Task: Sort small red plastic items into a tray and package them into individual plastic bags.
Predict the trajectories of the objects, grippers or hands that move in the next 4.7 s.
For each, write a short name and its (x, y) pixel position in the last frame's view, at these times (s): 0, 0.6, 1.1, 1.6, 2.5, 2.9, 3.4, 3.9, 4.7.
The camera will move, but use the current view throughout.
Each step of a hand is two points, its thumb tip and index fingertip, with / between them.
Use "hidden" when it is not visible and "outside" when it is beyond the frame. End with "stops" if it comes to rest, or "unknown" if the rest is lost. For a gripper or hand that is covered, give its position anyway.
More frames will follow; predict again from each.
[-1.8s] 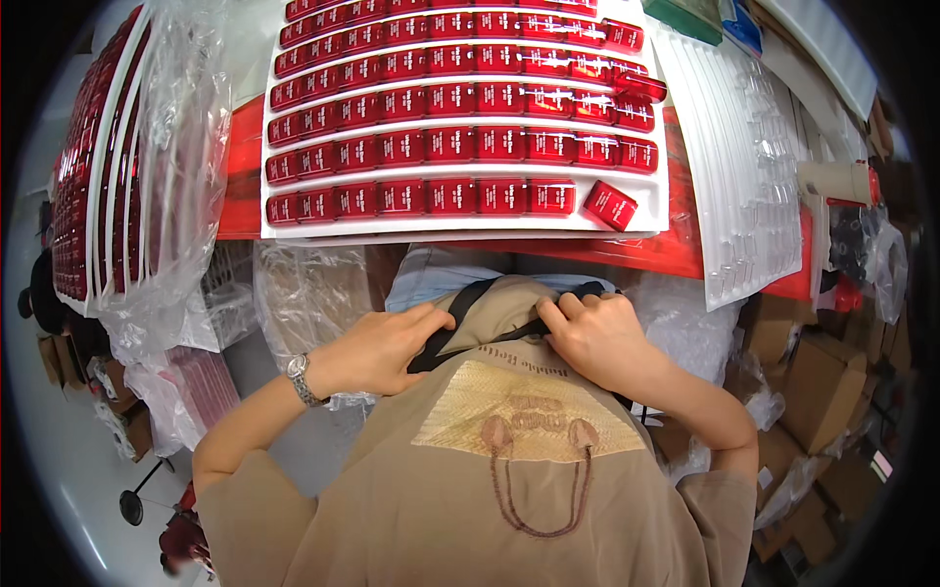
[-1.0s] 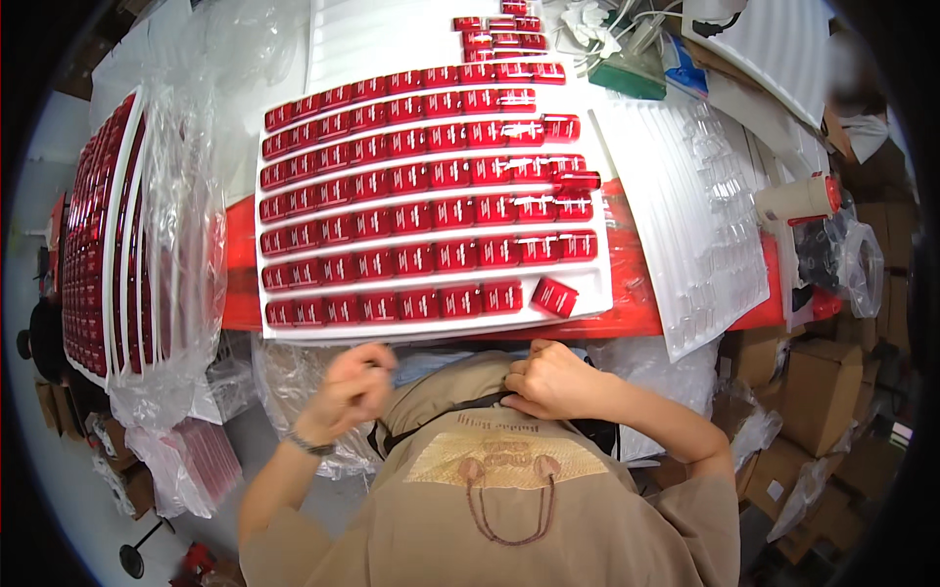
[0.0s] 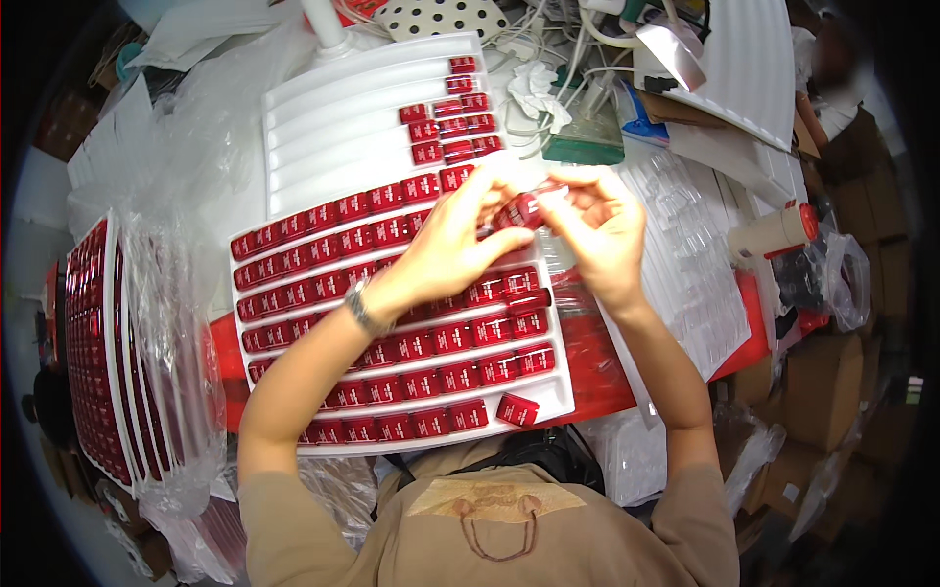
small red jar: (521, 210) (498, 223) (476, 237) (488, 248) (468, 259) (444, 257) (430, 326) (409, 34) (472, 54)
small red jar: (515, 239) (523, 241) (512, 227) (517, 232) (513, 251) (492, 192) (464, 279) (445, 160) (433, 83)
clear plastic ring: hidden hidden hidden (543, 215) (609, 285) (522, 232) hidden hidden hidden
left hand: (523, 232)/(513, 191) (502, 247)/(508, 227) (524, 256)/(523, 230) (521, 256)/(512, 213) (501, 254)/(499, 234) (470, 198)/(485, 189) (481, 280)/(461, 249) (428, 60)/(415, 42) (423, 96)/(419, 81)
right hand: (545, 205)/(551, 173) (553, 163)/(574, 166) (644, 173)/(650, 171) (563, 197)/(553, 191) (607, 256)/(611, 242) (518, 250)/(543, 210) (496, 265)/(486, 233) (597, 251)/(593, 249) (599, 258)/(595, 257)

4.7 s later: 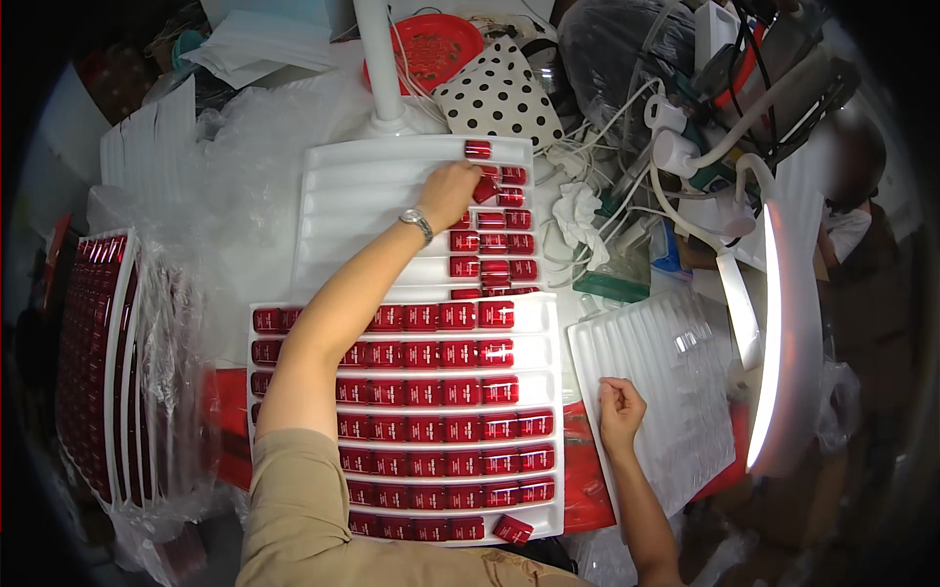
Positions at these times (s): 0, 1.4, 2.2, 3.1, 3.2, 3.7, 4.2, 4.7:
small red jar: (536, 423) (543, 423) (570, 469) (542, 475) (538, 476) (522, 479) (468, 238) (464, 173)
small red jar: (536, 456) (536, 456) hidden (546, 460) (547, 454) (545, 453) (493, 233) hidden
clear plastic ring: hidden hidden hidden (674, 359) (681, 359) (555, 459) hidden hidden
left hand: (470, 196)/(470, 179) (541, 404)/(536, 391) (566, 462)/(571, 427) (532, 454)/(542, 432) (530, 454)/(541, 435) (538, 450)/(544, 423) (486, 239)/(483, 223) (471, 195)/(454, 146)
right hand: (607, 385)/(603, 383) (668, 324)/(685, 313) (588, 436)/(595, 421) (669, 372)/(668, 363) (672, 371)/(673, 363) (567, 433)/(573, 440) (613, 363)/(603, 353) (586, 381)/(579, 381)

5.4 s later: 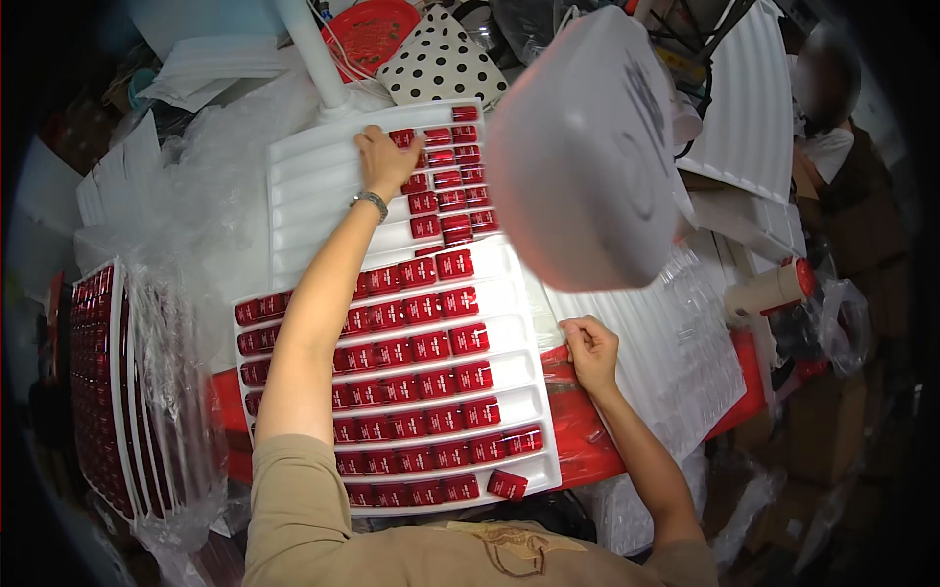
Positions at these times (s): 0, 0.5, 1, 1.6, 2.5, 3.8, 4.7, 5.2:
small red jar: hidden (414, 154) (413, 187) hidden hidden (418, 156) stops
small red jar: (523, 440) (523, 440) (525, 438) (513, 441) (502, 405) (436, 114) stops
small red jar: (454, 264) (454, 264) (454, 264) (454, 264) (454, 264) (454, 264) (491, 280) (487, 260)
clear plastic ring: hidden hidden hidden (693, 314) (701, 303) (614, 321) (512, 272) hidden
left hand: (420, 143)/(383, 133) (428, 149)/(386, 139) (527, 440)/(528, 410) (517, 449)/(520, 426) (496, 413)/(503, 382) (422, 150)/(381, 156) (490, 303)/(488, 275) (487, 275)/(477, 249)
right hand: (568, 327)/(561, 327) (618, 260)/(619, 258) (629, 256)/(619, 258) (669, 307)/(675, 303) (692, 299)/(697, 291) (615, 316)/(613, 309) (528, 275)/(520, 258) (659, 223)/(678, 225)

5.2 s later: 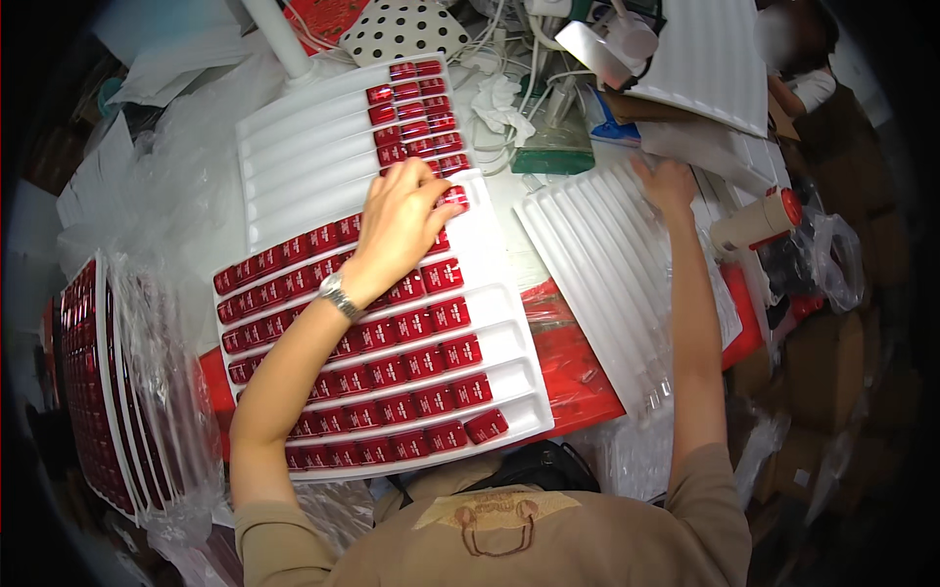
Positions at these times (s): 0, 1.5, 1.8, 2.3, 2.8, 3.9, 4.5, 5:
small red jar: (435, 241) (435, 241) (445, 274) (468, 266) stops
small red jar: (402, 291) (402, 291) (402, 291) (402, 291) (407, 288) (420, 281) stops
clear plastic ring: hidden (548, 218) (504, 239) hidden hidden hidden hidden hidden
left hand: (454, 213)/(442, 189) (465, 250)/(453, 222) (447, 287)/(443, 255) (458, 282)/(445, 248) (413, 296)/(404, 269) (392, 258)/(386, 234) (403, 257)/(393, 229) (379, 227)/(374, 202)
right hand: (632, 161)/(653, 163) (563, 183)/(545, 186) (488, 246)/(484, 220) (576, 195)/(592, 192) (460, 256)/(460, 228) (584, 308)/(571, 268) (772, 442)/(683, 454) (800, 345)/(778, 318)

